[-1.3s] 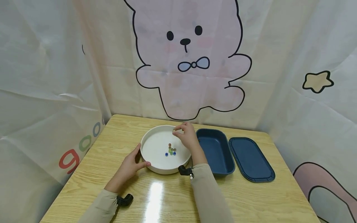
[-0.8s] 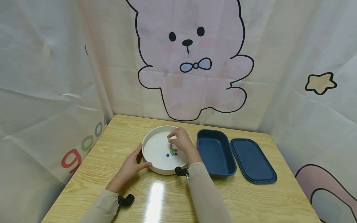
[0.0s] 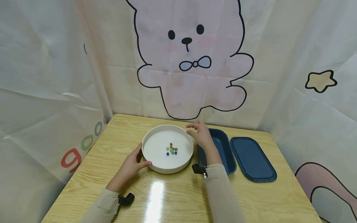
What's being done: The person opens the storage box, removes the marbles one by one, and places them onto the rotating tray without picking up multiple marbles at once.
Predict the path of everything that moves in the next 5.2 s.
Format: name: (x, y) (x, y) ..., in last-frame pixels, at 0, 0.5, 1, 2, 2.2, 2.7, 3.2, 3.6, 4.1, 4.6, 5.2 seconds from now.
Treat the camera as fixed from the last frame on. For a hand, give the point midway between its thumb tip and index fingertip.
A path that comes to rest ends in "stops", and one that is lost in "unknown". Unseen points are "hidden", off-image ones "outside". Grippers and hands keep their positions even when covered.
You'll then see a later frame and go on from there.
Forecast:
reddish-brown glass marble: hidden hidden hidden hidden hidden (198, 130) (188, 129) (177, 132) (168, 137) (166, 147) (166, 147)
right hand: (188, 130) (205, 131) (203, 136) (203, 136) (204, 133) (200, 129) (189, 128) (179, 131) (170, 137) (169, 139) (177, 137)

